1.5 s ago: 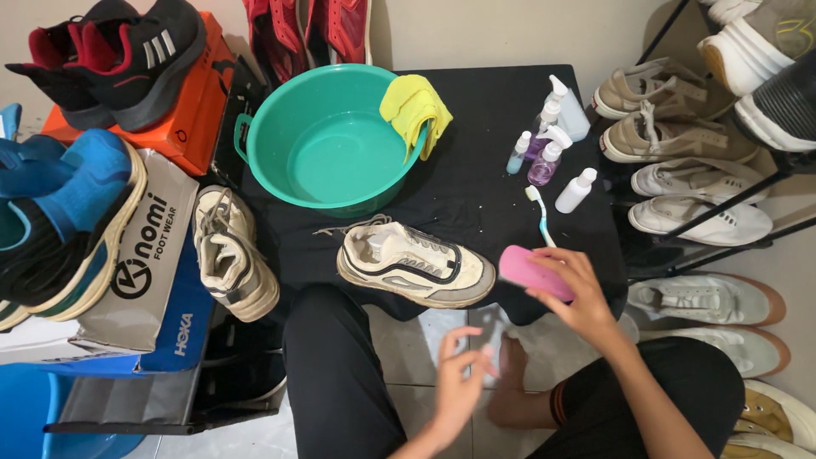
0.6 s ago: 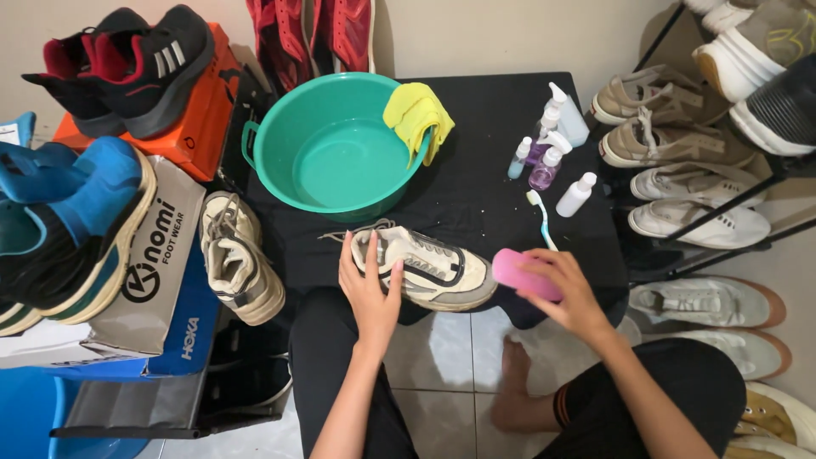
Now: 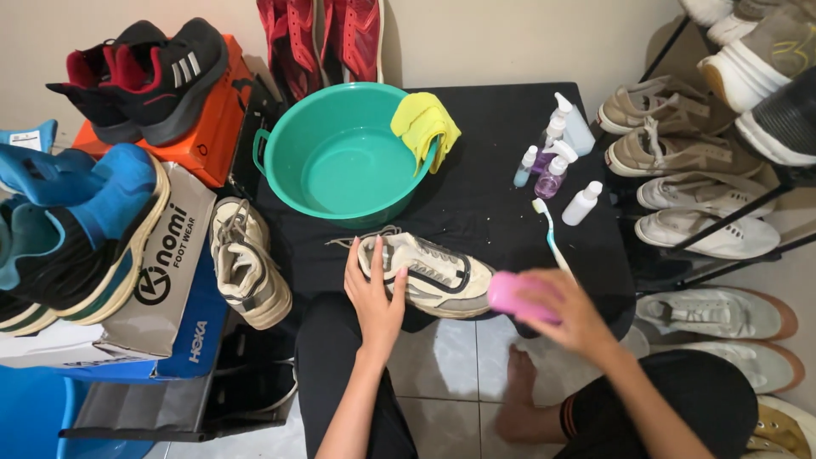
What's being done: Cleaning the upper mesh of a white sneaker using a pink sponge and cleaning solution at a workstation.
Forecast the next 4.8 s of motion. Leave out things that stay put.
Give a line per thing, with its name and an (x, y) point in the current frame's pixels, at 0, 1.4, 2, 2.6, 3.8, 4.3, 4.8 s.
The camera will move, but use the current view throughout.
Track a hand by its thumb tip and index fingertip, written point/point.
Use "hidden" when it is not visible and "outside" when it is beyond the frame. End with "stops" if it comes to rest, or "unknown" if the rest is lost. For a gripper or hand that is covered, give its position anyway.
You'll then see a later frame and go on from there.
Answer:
pink scrubbing sponge brush: (524, 297) (526, 295) (536, 282) (531, 270) (505, 252) stops
left hand: (406, 267)/(381, 235) (406, 270)/(364, 239) (384, 271)/(338, 254) (383, 271)/(351, 254) stops
right hand: (522, 319)/(522, 284) (525, 314)/(523, 295) (533, 302)/(531, 271) (531, 287)/(525, 263) (501, 268)/(497, 247) stops

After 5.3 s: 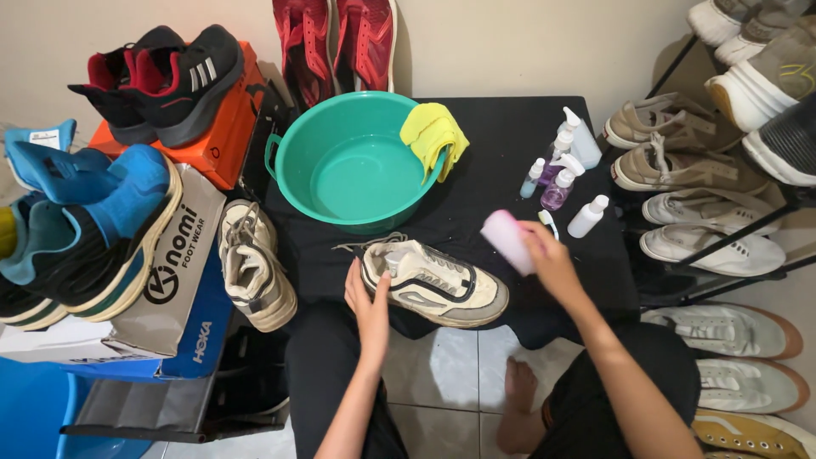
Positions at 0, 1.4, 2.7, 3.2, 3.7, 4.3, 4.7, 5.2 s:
white and grey unlaced sneaker: (433, 282) (442, 307) (423, 296) (425, 286) stops
pink scrubbing sponge brush: (510, 241) (520, 255) stops
small white bottle: (588, 217) (560, 223) (435, 309) (435, 293) (421, 293) (460, 272) (432, 297) (431, 296)
left hand: (389, 275)/(360, 258) (421, 337)/(443, 314) (403, 304)/(430, 309) (404, 299)/(427, 309) (403, 297)/(424, 307) (402, 306)/(435, 302) stops
right hand: (525, 235)/(518, 227) (568, 213)/(548, 211) (429, 278)/(436, 282) (433, 250)/(451, 265) (420, 250)/(440, 267) (475, 239)/(482, 239) (430, 252)/(437, 266) (428, 253)/(437, 267)

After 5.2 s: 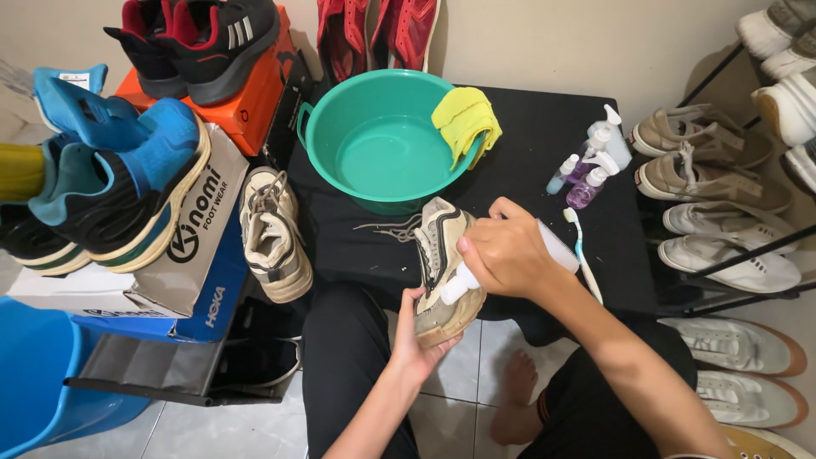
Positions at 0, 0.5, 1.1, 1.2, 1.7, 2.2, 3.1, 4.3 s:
white and grey unlaced sneaker: (447, 270) (447, 271) (442, 275) (442, 276) (441, 279) (440, 283) (445, 284) (448, 295)
pink scrubbing sponge brush: (556, 247) (556, 247) (556, 247) (556, 247) (556, 247) (556, 247) (556, 247) (515, 169)
small white bottle: (464, 280) (463, 277) (472, 246) (470, 239) (473, 226) (493, 210) (628, 221) (632, 225)
left hand: (421, 290)/(448, 291) (420, 290)/(446, 291) (414, 297)/(443, 296) (414, 298)/(444, 293) (414, 302)/(443, 295) (411, 303)/(440, 298) (416, 306)/(445, 299) (417, 315)/(444, 306)
right hand: (463, 238)/(469, 253) (465, 235)/(475, 251) (477, 206)/(489, 223) (476, 200)/(487, 218) (482, 191)/(494, 213) (487, 185)/(505, 203) (602, 215)/(624, 209) (528, 131)/(491, 154)

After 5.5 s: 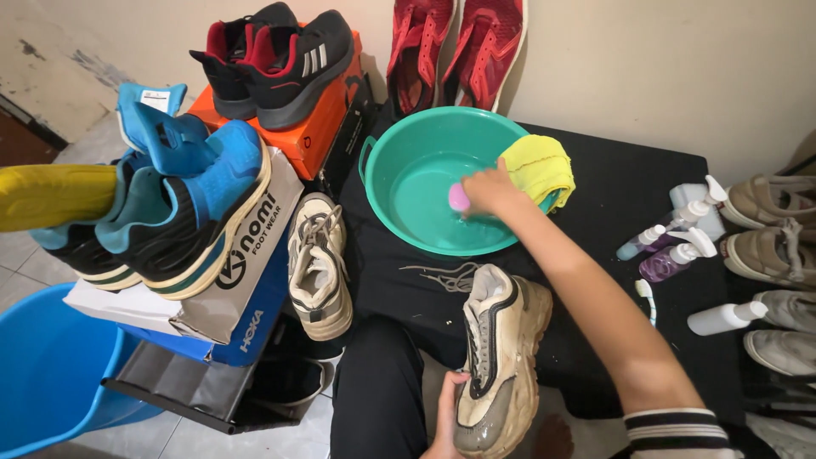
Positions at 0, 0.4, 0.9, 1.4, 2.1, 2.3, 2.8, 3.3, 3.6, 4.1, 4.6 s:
white and grey unlaced sneaker: (501, 357) (501, 359) (500, 358) (499, 356) (491, 355) (493, 354) (496, 359) (495, 355) (494, 353) (494, 356) (486, 347)
pink scrubbing sponge brush: (464, 196) (456, 140) (452, 147) (481, 161) (488, 150) (490, 152) (488, 151) (500, 160) (499, 158) (502, 163) (476, 319)
left hand: (458, 372)/(487, 360) (463, 376)/(494, 365) (463, 376)/(493, 366) (465, 378)/(498, 367) (459, 378)/(491, 368) (459, 377)/(491, 367) (463, 375)/(493, 366) (463, 374)/(492, 365) (461, 372)/(490, 362) (458, 365)/(486, 361) (461, 348)/(488, 350)
right hand: (466, 215)/(469, 187) (455, 164)/(460, 127) (446, 160)/(457, 126) (465, 176)/(493, 143) (474, 169)/(500, 131) (474, 168)/(499, 129) (478, 161)/(499, 122) (508, 144)/(506, 141) (493, 166)/(507, 142) (489, 182)/(518, 143) (483, 345)/(468, 288)

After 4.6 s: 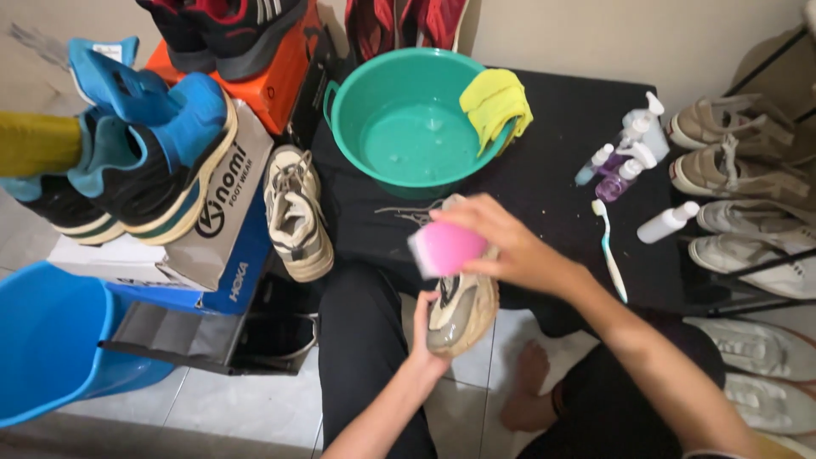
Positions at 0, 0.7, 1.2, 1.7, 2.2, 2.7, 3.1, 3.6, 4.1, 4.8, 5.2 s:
white and grey unlaced sneaker: (463, 280) (471, 266) (472, 264) (474, 265) (473, 269) (476, 266) (476, 266) (478, 271) stops
pink scrubbing sponge brush: (449, 247) (470, 299) (475, 325) (479, 302) (491, 287) (492, 318) (487, 328) (505, 317) stops
right hand: (455, 265)/(438, 214) (467, 331)/(457, 282) (481, 344)/(469, 310) (479, 320)/(463, 300) (469, 337)/(473, 288) (475, 362)/(465, 315) (465, 373)/(460, 322) (483, 374)/(473, 314) (480, 372)/(472, 322) (492, 376)/(478, 313) (471, 363)/(473, 320)

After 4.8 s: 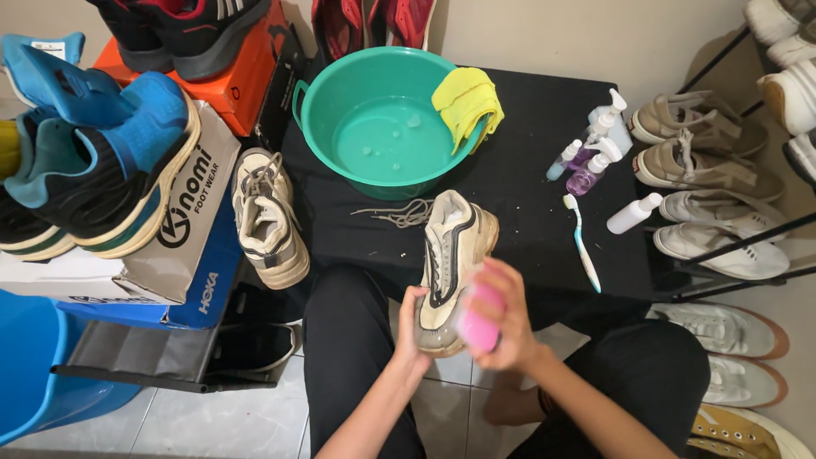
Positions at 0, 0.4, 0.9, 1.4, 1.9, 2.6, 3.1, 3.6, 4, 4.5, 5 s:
white and grey unlaced sneaker: (454, 270) (454, 271) (453, 268) (458, 268) (471, 279) (476, 280) (479, 280) (477, 257) (474, 258) (467, 260) (467, 263)
pink scrubbing sponge brush: (482, 314) (481, 319) (529, 265) (477, 334) (508, 340) (509, 342) (511, 344) (546, 318) (530, 318) (545, 295) (513, 326)
left hand: (424, 281)/(441, 285) (424, 279)/(442, 286) (420, 280)/(439, 283) (423, 292)/(445, 283) (440, 302)/(451, 286) (446, 295)/(456, 285) (450, 300)/(470, 290) (472, 317)/(440, 265) (468, 315)/(437, 265) (462, 290)/(424, 259) (456, 288)/(433, 262)
right hand: (473, 372)/(457, 311) (452, 361)/(452, 318) (547, 285)/(527, 238) (448, 365)/(454, 325) (474, 369)/(480, 333) (480, 377)/(487, 336) (487, 381)/(494, 329) (558, 341)/(530, 293) (540, 345)/(513, 292) (533, 338)/(548, 270) (486, 365)/(499, 307)

